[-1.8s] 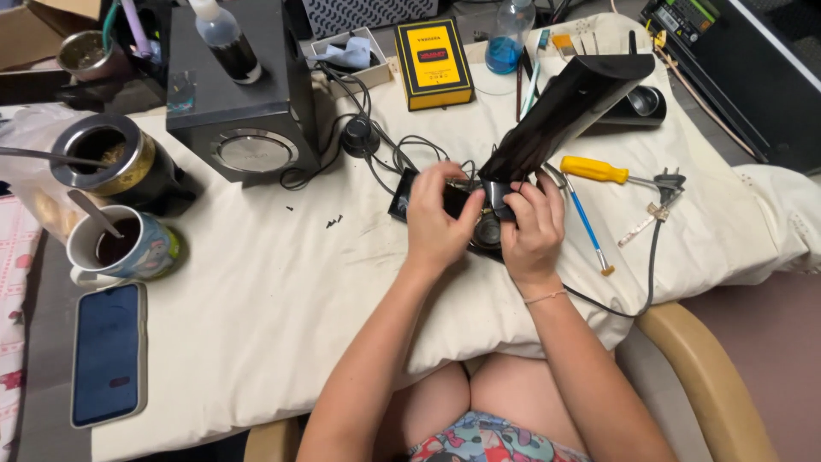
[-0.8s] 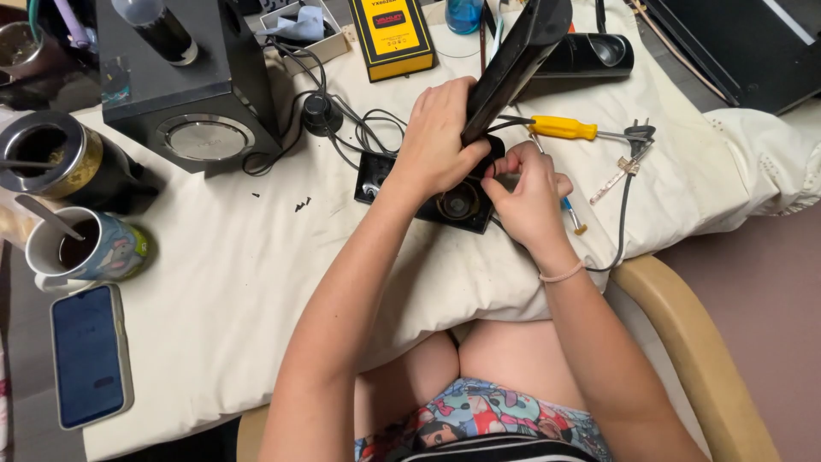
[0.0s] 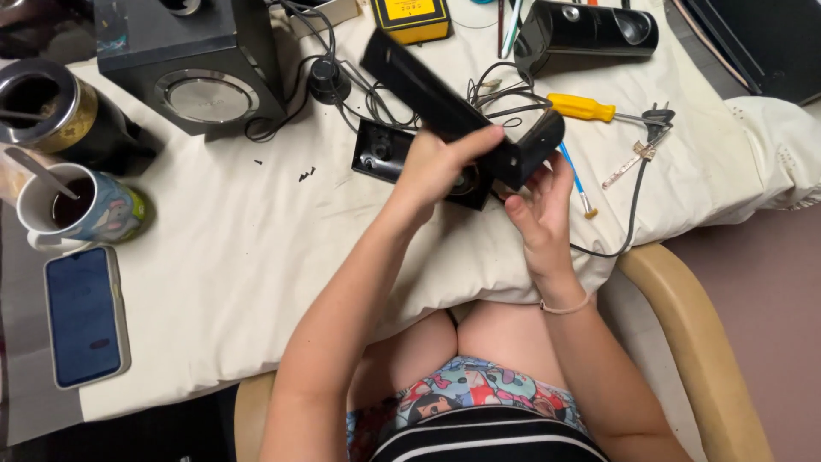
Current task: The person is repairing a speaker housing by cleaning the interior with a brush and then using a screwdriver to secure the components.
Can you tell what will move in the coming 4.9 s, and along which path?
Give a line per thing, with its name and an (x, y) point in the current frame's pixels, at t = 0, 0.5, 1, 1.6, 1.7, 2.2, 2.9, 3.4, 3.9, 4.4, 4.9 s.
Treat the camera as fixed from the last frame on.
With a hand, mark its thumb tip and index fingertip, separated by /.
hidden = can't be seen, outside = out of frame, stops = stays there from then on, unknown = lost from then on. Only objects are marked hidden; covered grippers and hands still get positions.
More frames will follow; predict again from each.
black speaker housing with stand: (455, 115) (511, 97) (495, 137) (444, 189) (443, 189) (429, 196) (440, 199) (425, 186) (472, 158) (426, 197) (410, 193)
black speaker front panel with driver: (404, 160) (404, 160) (424, 181) (349, 232) (316, 220) (358, 248) (250, 257) (218, 255) (312, 285) (342, 231) (338, 219)
left hand: (507, 129)/(479, 124) (390, 108)/(400, 115) (372, 145)/(368, 135) (348, 194)/(355, 175) (333, 197)/(341, 175) (366, 245)/(339, 176) (378, 258)/(350, 180) (367, 239)/(330, 163) (413, 305)/(379, 263) (431, 289)/(434, 267) (454, 297)/(435, 250)
right hand: (510, 188)/(549, 145) (520, 168)/(558, 139) (516, 202)/(563, 148) (471, 225)/(509, 163) (470, 223)/(501, 161) (462, 227)/(488, 161) (479, 228)/(485, 168) (470, 220)/(481, 164) (501, 216)/(504, 221) (462, 247)/(480, 245) (447, 244)/(464, 247)

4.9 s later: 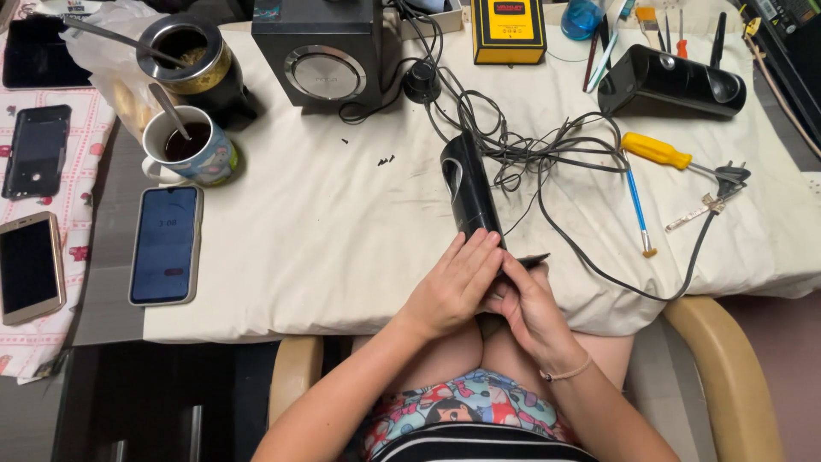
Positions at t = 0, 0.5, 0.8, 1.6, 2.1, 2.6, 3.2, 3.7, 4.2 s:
black speaker housing with stand: (478, 199) (473, 200) (480, 199) (472, 189) (475, 188) (457, 191) (484, 228) (498, 230) (498, 230)
black speaker front panel with driver: (455, 193) (455, 196) (460, 188) (452, 175) (456, 177) hidden hidden hidden hidden
left hand: (510, 301)/(503, 252) (485, 238)/(451, 204) (482, 199)/(468, 194) (474, 196)/(475, 192) (481, 204)/(477, 189) (492, 207)/(467, 196) (450, 241)/(417, 242) (364, 175)/(360, 159) (332, 155)/(339, 155)
right hand: (504, 253)/(518, 260) (485, 254)/(511, 251) (487, 260)/(525, 251) (485, 253)/(521, 245) (485, 261)/(520, 249) (456, 266)/(516, 247) (547, 247)/(568, 165) (651, 166)/(653, 159) unknown

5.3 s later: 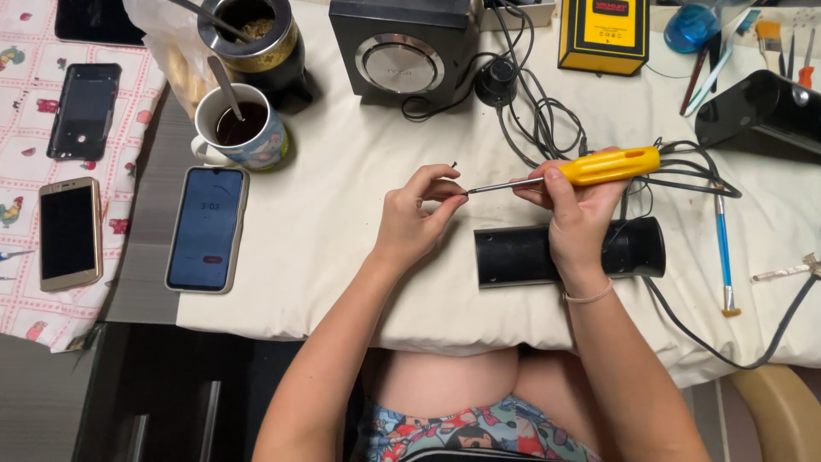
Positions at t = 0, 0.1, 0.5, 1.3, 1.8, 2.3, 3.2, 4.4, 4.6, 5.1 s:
black speaker housing with stand: (552, 253) (552, 253) (552, 253) (555, 259) (563, 239) (571, 241) (564, 232) (562, 233) (562, 228) (555, 224)
yellow-handled screwdriver: (593, 169) (596, 170) (592, 167) (626, 190) (642, 275) (591, 317) (595, 337) (607, 346) (607, 351) (604, 355)
small black screw: (466, 193) (466, 192) (468, 198) (488, 215) (504, 262) (493, 269) (516, 278) (524, 288) stops
left hand: (462, 199)/(456, 176) (462, 199)/(457, 177) (464, 200)/(463, 177) (508, 292)/(479, 224) (502, 293)/(474, 247) (508, 294)/(477, 250) (514, 292)/(485, 250) (519, 292)/(509, 245) stops
right hand: (553, 166)/(590, 153) (556, 166)/(593, 155) (554, 165)/(584, 157) (586, 177)/(603, 174) (590, 253)/(648, 256) (594, 336)/(609, 293) (583, 392)/(626, 346) (628, 378)/(654, 359) (589, 378)/(668, 384) (600, 390)/(644, 353)

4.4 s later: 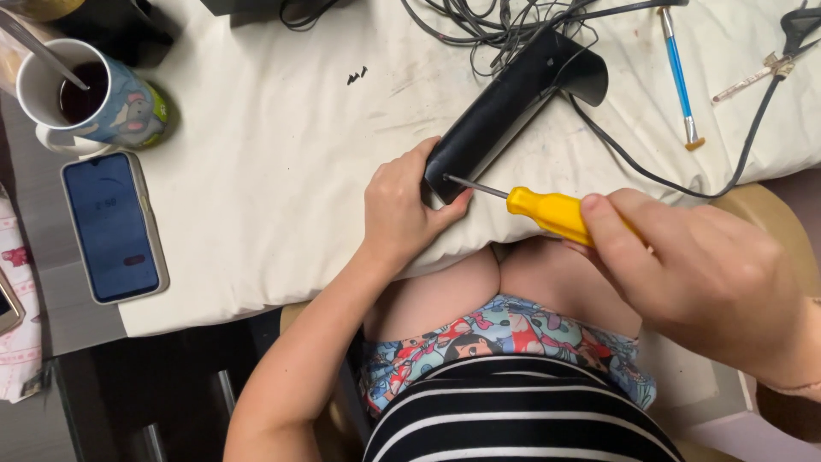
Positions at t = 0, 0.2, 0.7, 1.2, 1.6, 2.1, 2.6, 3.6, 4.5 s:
black speaker housing with stand: (507, 113) (505, 108) (499, 107) (498, 100) (500, 100) (493, 100) (500, 103) (497, 95) (498, 95)
yellow-handled screwdriver: (549, 212) (554, 217) (550, 221) (548, 224) (552, 217) (557, 212) (518, 222) (551, 213) (546, 228)
right hand: (582, 239)/(606, 210) (547, 253)/(626, 233) (559, 261)/(597, 208) (544, 272)/(594, 213) (556, 256)/(612, 222) (566, 245)/(577, 188) (531, 271)/(515, 238) (555, 236)/(560, 208) (572, 261)/(572, 231)

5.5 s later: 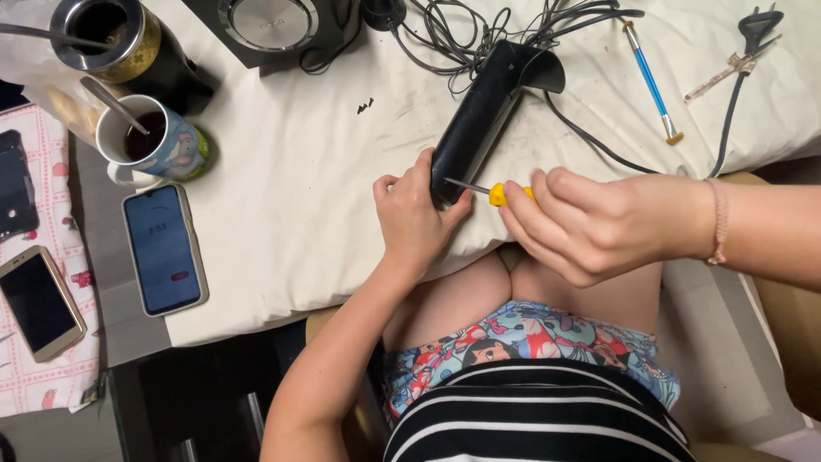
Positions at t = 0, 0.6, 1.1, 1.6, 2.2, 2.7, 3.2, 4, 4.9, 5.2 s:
yellow-handled screwdriver: (505, 195) (512, 201) (531, 191) (529, 194) (515, 197) (521, 223) (537, 218) (533, 226) (524, 221) (524, 229)
left hand: (467, 191)/(433, 154) (466, 193)/(437, 158) (464, 188)/(435, 155) (464, 190)/(435, 153) (464, 198)/(433, 133) (464, 198)/(442, 143) stops
right hand: (531, 237)/(510, 205) (542, 223)/(533, 204) (531, 204)/(529, 186) (533, 214)/(522, 176) (551, 219)/(532, 201) (556, 245)/(546, 227) (536, 230)/(542, 216) (534, 238)/(539, 215) (516, 240)/(548, 210) (521, 224)/(534, 262)

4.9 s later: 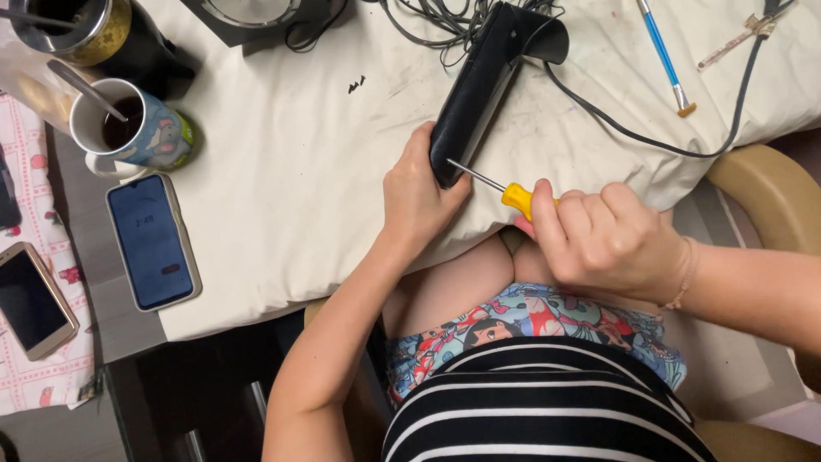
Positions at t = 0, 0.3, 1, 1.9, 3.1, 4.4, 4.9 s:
black speaker housing with stand: (482, 90) (482, 87) (481, 91) (481, 91) (494, 106) stops
yellow-handled screwdriver: (522, 200) (524, 211) (600, 191) (742, 57) outside stops
small clear-handled brush: (732, 45) (732, 45) (732, 45) (732, 45) hidden (453, 164) (461, 158)
left hand: (461, 176)/(434, 126) (458, 180)/(433, 126) (394, 115)/(362, 69) (339, 106)/(327, 86) (455, 170)/(425, 122) stops
right hand: (514, 221)/(548, 189) (521, 205)/(535, 244) (619, 180)/(566, 199) (726, 90)/(776, 46) unknown

